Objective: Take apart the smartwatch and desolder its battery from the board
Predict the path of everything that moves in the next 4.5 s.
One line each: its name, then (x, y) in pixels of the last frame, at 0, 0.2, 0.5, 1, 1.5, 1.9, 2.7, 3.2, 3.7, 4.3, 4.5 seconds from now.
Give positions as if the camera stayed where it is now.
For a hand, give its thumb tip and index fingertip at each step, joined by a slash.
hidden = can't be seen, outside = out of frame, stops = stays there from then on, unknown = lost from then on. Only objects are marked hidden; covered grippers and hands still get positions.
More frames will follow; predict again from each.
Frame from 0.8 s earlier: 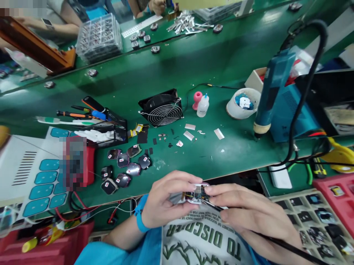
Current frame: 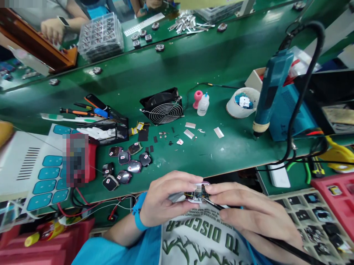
open smartwatch with attached yellow battery: (199, 193) (199, 192) (199, 193) (199, 193) (199, 193) (198, 192) (200, 194) (196, 178) (191, 172) stops
black tweezers: (260, 235) (260, 233) (261, 234) (261, 232) (259, 229) (260, 230) (272, 207) (253, 181) (221, 182) (214, 182) (214, 183)
left hand: (202, 207)/(199, 190) (201, 206)/(200, 190) (202, 207)/(199, 189) (202, 208)/(199, 190) (202, 208)/(198, 187) (202, 207)/(199, 189) (202, 206)/(197, 189) (198, 186)/(199, 174) (191, 176)/(193, 167) stops
right hand: (230, 221)/(217, 221) (229, 221)/(215, 220) (228, 222)/(215, 219) (228, 223)/(216, 219) (227, 221)/(217, 219) (229, 224)/(215, 219) (244, 203)/(247, 200) (237, 182)/(240, 176) (205, 180)/(200, 177) (203, 183)/(196, 175) (203, 183)/(196, 176)

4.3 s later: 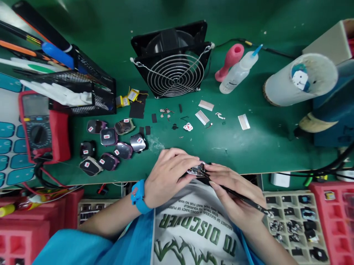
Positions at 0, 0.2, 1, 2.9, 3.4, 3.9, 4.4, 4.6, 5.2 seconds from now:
black tweezers: (232, 193) (232, 194) (237, 191) (238, 189) stops

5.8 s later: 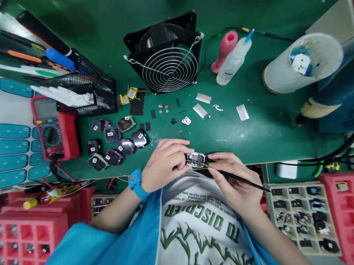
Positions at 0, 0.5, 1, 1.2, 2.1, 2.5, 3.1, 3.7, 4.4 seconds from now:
left hand: (192, 165)/(178, 171) (192, 164)/(178, 171) (192, 165)/(178, 171) (192, 165)/(178, 171) (192, 164)/(179, 171) (193, 165)/(186, 166) (193, 166)/(182, 169) stops

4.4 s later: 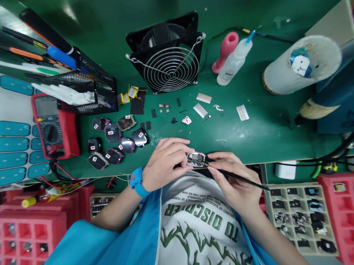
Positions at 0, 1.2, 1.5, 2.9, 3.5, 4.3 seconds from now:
left hand: (193, 165)/(182, 169) (193, 165)/(182, 169) (193, 165)/(182, 169) (196, 164)/(199, 161) stops

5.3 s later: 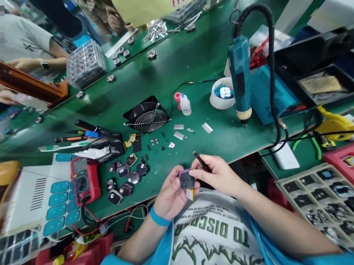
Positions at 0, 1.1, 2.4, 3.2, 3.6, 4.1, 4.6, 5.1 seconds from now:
open smartwatch with attached yellow battery: (187, 180) (188, 184) (202, 192) (181, 168) (185, 167) stops
black tweezers: (202, 163) (207, 144) (207, 144) (200, 149) (201, 145) (207, 146) stops
left hand: (182, 179)/(183, 172) (195, 192)/(189, 176) (208, 210)/(197, 182) (175, 165)/(179, 161) (179, 172)/(185, 172) (179, 173)/(186, 174) (183, 174)/(189, 171) (183, 174)/(188, 172)
right hand: (187, 171)/(194, 175) (191, 179)/(200, 187) (214, 188)/(210, 204) (199, 157)/(200, 153) (198, 156)/(195, 156) (186, 164)/(186, 168) (187, 160)/(189, 167) (186, 158)/(189, 165)

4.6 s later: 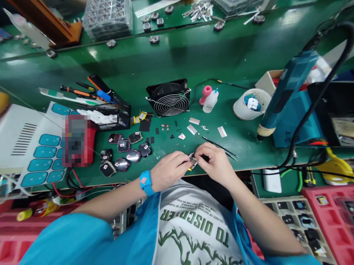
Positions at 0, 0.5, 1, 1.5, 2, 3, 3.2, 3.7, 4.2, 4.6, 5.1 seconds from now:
black tweezers: (221, 148) (221, 148) (221, 148) hidden hidden (219, 147) (220, 147) (231, 155) (213, 164) (210, 165) (222, 150)
small black pad: hidden hidden (194, 149) (183, 134) (175, 123) (180, 122) stops
left hand: (189, 167)/(194, 165) (188, 166)/(192, 166) (188, 166)/(190, 166) (188, 166)/(191, 167) (187, 165)/(189, 167) (181, 163)/(181, 164) (181, 161)/(183, 163) (188, 171)/(192, 166) stops
right hand: (197, 154)/(196, 162) (197, 153)/(197, 160) (195, 150)/(197, 156) (180, 120)/(179, 126) (183, 127)/(177, 125) (218, 153)/(219, 152) (220, 150)/(223, 152) (213, 156)/(212, 156) (199, 165)/(193, 164) (197, 164)/(190, 165) (205, 151)/(205, 151)

